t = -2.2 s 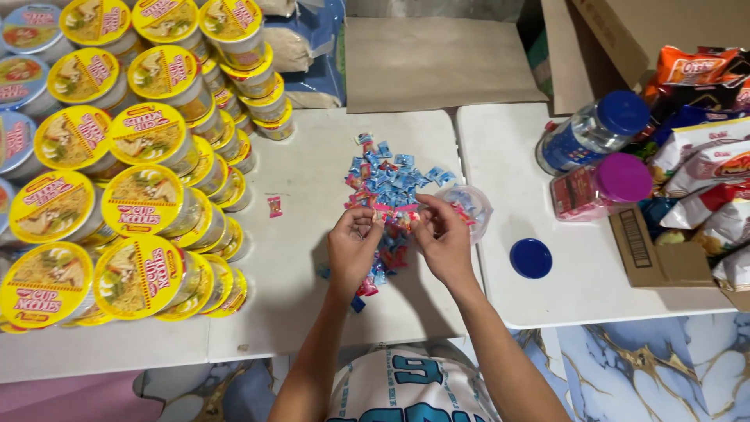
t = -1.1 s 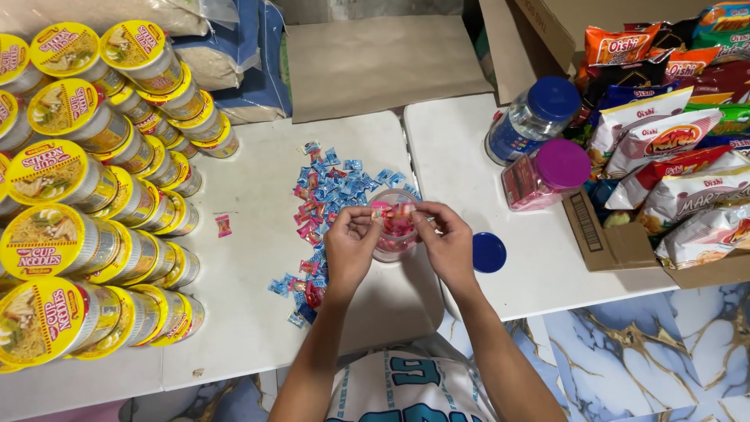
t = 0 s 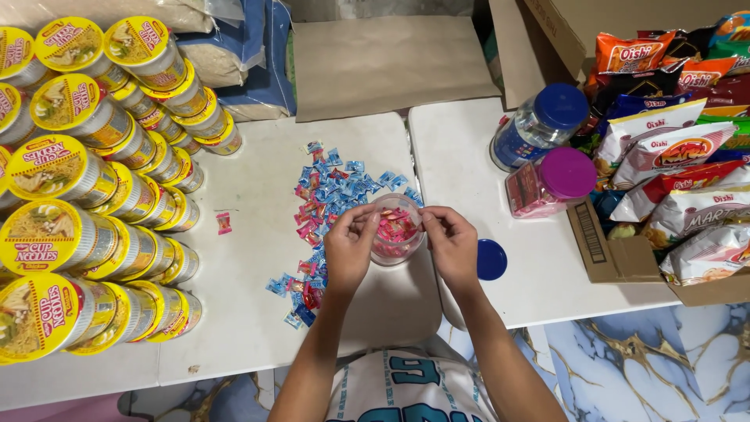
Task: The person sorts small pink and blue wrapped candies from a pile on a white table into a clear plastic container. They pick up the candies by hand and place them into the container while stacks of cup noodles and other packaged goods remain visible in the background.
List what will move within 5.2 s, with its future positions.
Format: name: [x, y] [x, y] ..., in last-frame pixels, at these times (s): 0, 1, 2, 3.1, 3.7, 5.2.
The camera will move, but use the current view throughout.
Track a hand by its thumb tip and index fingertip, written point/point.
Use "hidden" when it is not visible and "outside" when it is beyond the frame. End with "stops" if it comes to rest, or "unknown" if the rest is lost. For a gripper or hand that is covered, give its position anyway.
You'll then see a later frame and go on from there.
pink wrapped candy: [224, 223] [224, 223] [224, 223] [257, 205] [275, 206] [362, 202]
pink wrapped candy: hidden hidden [305, 208] [296, 221] [313, 225] [400, 205]
left hand: [376, 216]/[375, 206] [253, 227]/[254, 221] [274, 230]/[251, 209] [271, 221]/[267, 215] [284, 220]/[279, 212] [357, 213]/[354, 204]
right hand: [426, 215]/[419, 212] [308, 220]/[305, 220] [305, 213]/[305, 202] [296, 225]/[302, 215] [311, 231]/[318, 225] [412, 205]/[405, 198]

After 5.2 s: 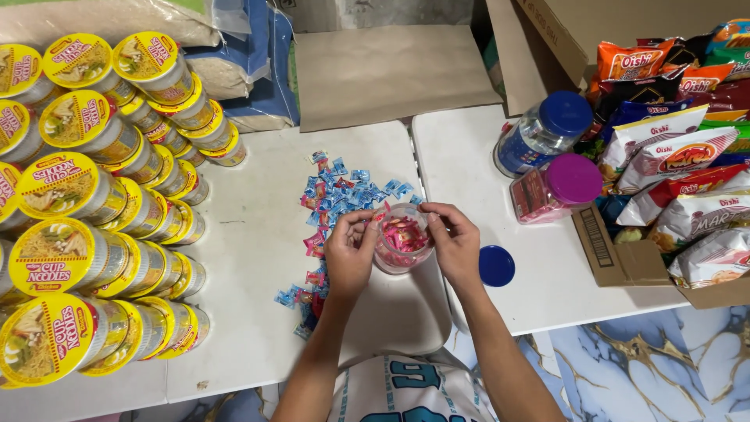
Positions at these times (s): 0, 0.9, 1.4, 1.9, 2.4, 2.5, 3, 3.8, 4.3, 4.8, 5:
pink wrapped candy: hidden hidden hidden hidden [321, 276] [321, 276] [315, 276] [315, 238] [350, 224] [378, 217] [386, 218]
pink wrapped candy: hidden hidden hidden hidden hidden hidden [350, 247] [335, 237] [381, 224] [416, 212] [422, 212]
left hand: [375, 224]/[372, 215] [375, 226]/[371, 209] [319, 233]/[315, 221] [304, 249]/[301, 238] [315, 284]/[318, 272] [319, 284]/[318, 272] [319, 280]/[309, 277] [322, 247]/[307, 239] [343, 229]/[348, 219] [373, 228]/[368, 209] [381, 226]/[372, 206]
right hand: [430, 214]/[423, 207] [434, 217]/[426, 210] [385, 223]/[379, 217] [342, 241]/[339, 235] [342, 267]/[339, 251] [342, 266]/[340, 250] [340, 262]/[339, 258] [341, 245]/[345, 229] [392, 224]/[389, 219] [427, 218]/[422, 208] [431, 217]/[431, 198]

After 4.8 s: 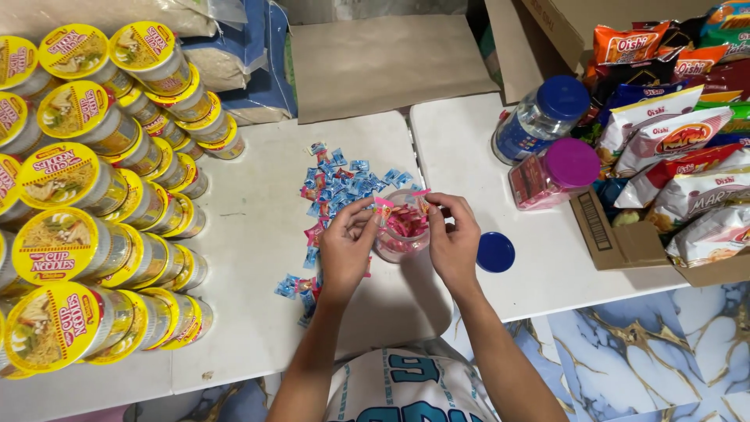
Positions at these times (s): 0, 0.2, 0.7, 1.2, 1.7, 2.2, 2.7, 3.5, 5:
pink wrapped candy: [382, 207] [390, 208] [400, 210] hidden hidden hidden hidden hidden hidden
pink wrapped candy: hidden hidden hidden hidden hidden hidden [317, 275] [311, 253] [396, 208]
pink wrapped candy: hidden hidden hidden hidden hidden hidden hidden [343, 244] [427, 204]
left hand: [377, 218]/[372, 200] [385, 216]/[376, 197] [394, 216]/[384, 200] [379, 213]/[380, 194] [338, 218]/[341, 204] [304, 236]/[302, 225] [315, 281]/[316, 267] [310, 254]/[309, 247] [383, 209]/[389, 198]
right hand: [431, 206]/[427, 197] [436, 206]/[435, 187] [446, 204]/[444, 188] [448, 206]/[445, 192] [416, 214]/[415, 207] [342, 234]/[340, 226] [351, 262]/[357, 256] [347, 249]/[350, 237] [439, 208]/[439, 195]

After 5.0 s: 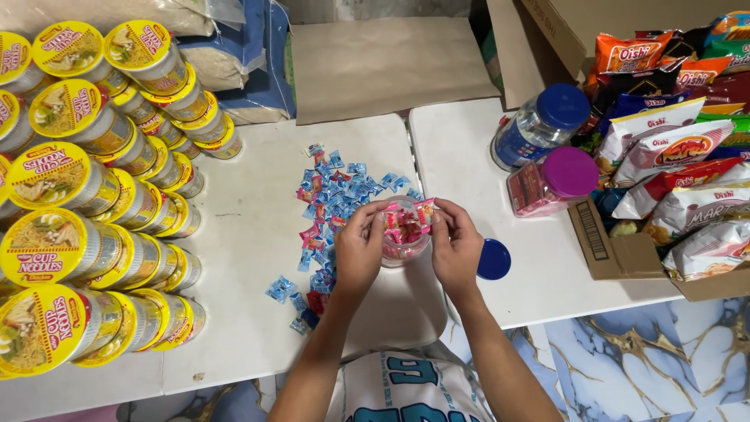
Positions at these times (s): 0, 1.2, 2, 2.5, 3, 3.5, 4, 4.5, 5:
left hand: [380, 215]/[386, 204] [399, 216]/[394, 202] [361, 223]/[352, 208] [314, 228]/[308, 216] [316, 234]/[308, 224] [322, 237]/[308, 234] [326, 242]/[309, 239] [320, 234]/[311, 237] [314, 233]/[312, 227]
right hand: [436, 215]/[436, 202] [442, 217]/[440, 208] [406, 222]/[402, 214] [365, 228]/[360, 222] [347, 241]/[342, 234] [344, 260]/[343, 241] [348, 260]/[348, 242] [336, 252]/[330, 245] [331, 248]/[334, 238]

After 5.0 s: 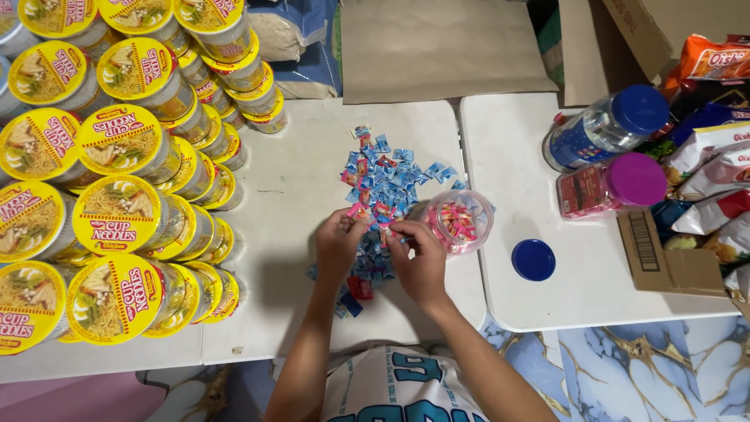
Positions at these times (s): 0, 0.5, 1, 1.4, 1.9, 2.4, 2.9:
pink wrapped candy: [359, 215] [373, 217] [408, 214] [426, 213] [431, 211] [455, 213] hidden
pink wrapped candy: [389, 230] [411, 228] [468, 218] [492, 216] hidden hidden hidden
left hand: [364, 219]/[361, 213] [379, 223]/[376, 214] [414, 221]/[410, 212] [435, 219]/[428, 213] [441, 216]/[432, 210] [457, 218]/[453, 204] [410, 215]/[409, 205]
right hand: [388, 237]/[393, 227] [417, 237]/[425, 222] [478, 227]/[490, 211] [493, 220]/[503, 206] [500, 218]/[499, 204] [507, 220]/[509, 206] [483, 223]/[485, 212]

